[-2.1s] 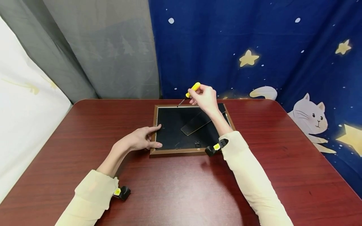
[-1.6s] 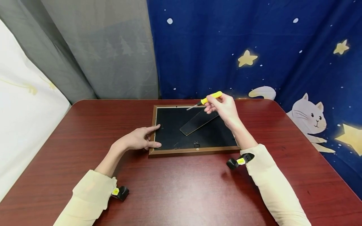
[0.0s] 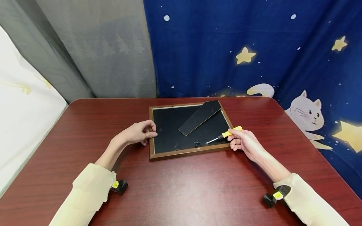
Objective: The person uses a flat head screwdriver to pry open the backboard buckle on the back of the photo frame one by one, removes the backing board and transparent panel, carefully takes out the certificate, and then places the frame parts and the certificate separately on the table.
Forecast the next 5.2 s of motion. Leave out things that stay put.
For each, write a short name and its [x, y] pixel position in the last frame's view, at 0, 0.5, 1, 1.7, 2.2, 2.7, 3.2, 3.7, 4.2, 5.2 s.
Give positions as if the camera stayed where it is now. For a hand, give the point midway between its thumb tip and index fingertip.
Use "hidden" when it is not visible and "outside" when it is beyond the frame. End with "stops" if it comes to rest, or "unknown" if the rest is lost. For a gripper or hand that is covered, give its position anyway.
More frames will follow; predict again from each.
brown wooden photo frame with black backing: [191, 127] [187, 130] [188, 130] [186, 130] [188, 133] [188, 133] [188, 132] [187, 132] [187, 131] [186, 135]
yellow-handled flat head screwdriver: [224, 136] [227, 125] [222, 133] [216, 131] [218, 122] [210, 135] [213, 125] [214, 134] [215, 147] [217, 135]
left hand: [152, 134] [154, 143] [145, 122] [142, 127] [139, 143] [146, 134] [149, 148] [151, 135] [154, 129] [153, 145]
right hand: [226, 132] [227, 122] [224, 129] [217, 128] [218, 119] [212, 131] [214, 122] [215, 131] [216, 144] [217, 133]

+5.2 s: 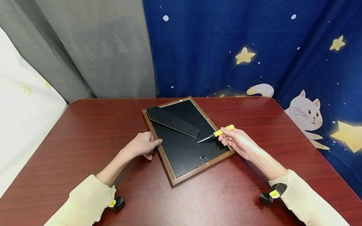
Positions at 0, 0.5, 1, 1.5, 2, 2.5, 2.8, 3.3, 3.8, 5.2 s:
yellow-handled flat head screwdriver: [216, 134] [220, 148] [225, 131] [224, 130] [220, 139] [223, 126] [223, 128] [222, 134] [225, 124] [181, 128]
left hand: [153, 144] [153, 133] [157, 138] [148, 130] [138, 123] [136, 139] [137, 135] [137, 135] [143, 144] [146, 128]
right hand: [217, 132] [222, 144] [225, 129] [226, 128] [221, 136] [224, 123] [224, 126] [223, 131] [225, 121] [178, 122]

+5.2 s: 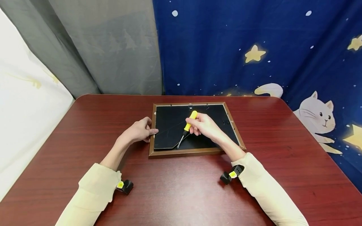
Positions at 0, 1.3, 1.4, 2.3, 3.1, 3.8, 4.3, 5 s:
yellow-handled flat head screwdriver: [187, 129] [181, 131] [180, 132] [183, 134] [180, 123] [169, 120] [169, 121] [162, 120]
right hand: [184, 122] [176, 126] [175, 128] [179, 130] [178, 116] [167, 115] [165, 118] [158, 114]

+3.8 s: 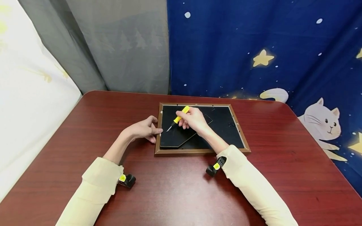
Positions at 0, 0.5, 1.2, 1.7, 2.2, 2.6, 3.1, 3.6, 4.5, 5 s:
yellow-handled flat head screwdriver: [177, 120] [176, 121] [170, 120] [176, 123] [173, 121] [176, 122] [177, 123] [172, 122] [170, 123] [158, 122]
right hand: [174, 115] [173, 118] [166, 114] [174, 119] [169, 117] [173, 117] [175, 119] [169, 117] [165, 117] [151, 120]

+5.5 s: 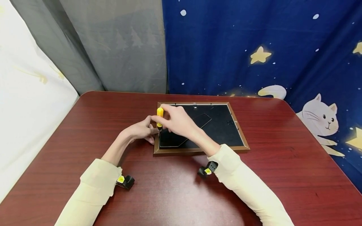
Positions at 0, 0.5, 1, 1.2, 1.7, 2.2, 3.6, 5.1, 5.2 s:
yellow-handled flat head screwdriver: [160, 122] [180, 106] [178, 103] [176, 103] [174, 100] [161, 97] [179, 93] [257, 116] [259, 119]
right hand: [153, 118] [179, 98] [178, 98] [176, 98] [172, 95] [156, 93] [177, 88] [256, 102] [257, 105]

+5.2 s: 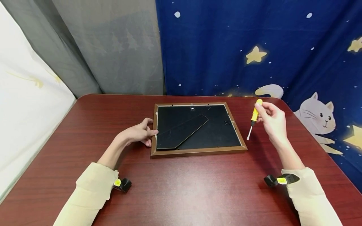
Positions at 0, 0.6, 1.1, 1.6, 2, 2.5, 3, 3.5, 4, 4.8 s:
yellow-handled flat head screwdriver: [254, 119] [259, 138] [260, 152] [260, 154] [260, 155] [252, 156] [252, 156] [252, 156] hidden hidden
right hand: [253, 105] [254, 124] [250, 138] [250, 140] [252, 140] [249, 128] [229, 116] [208, 118] [198, 118] [196, 123]

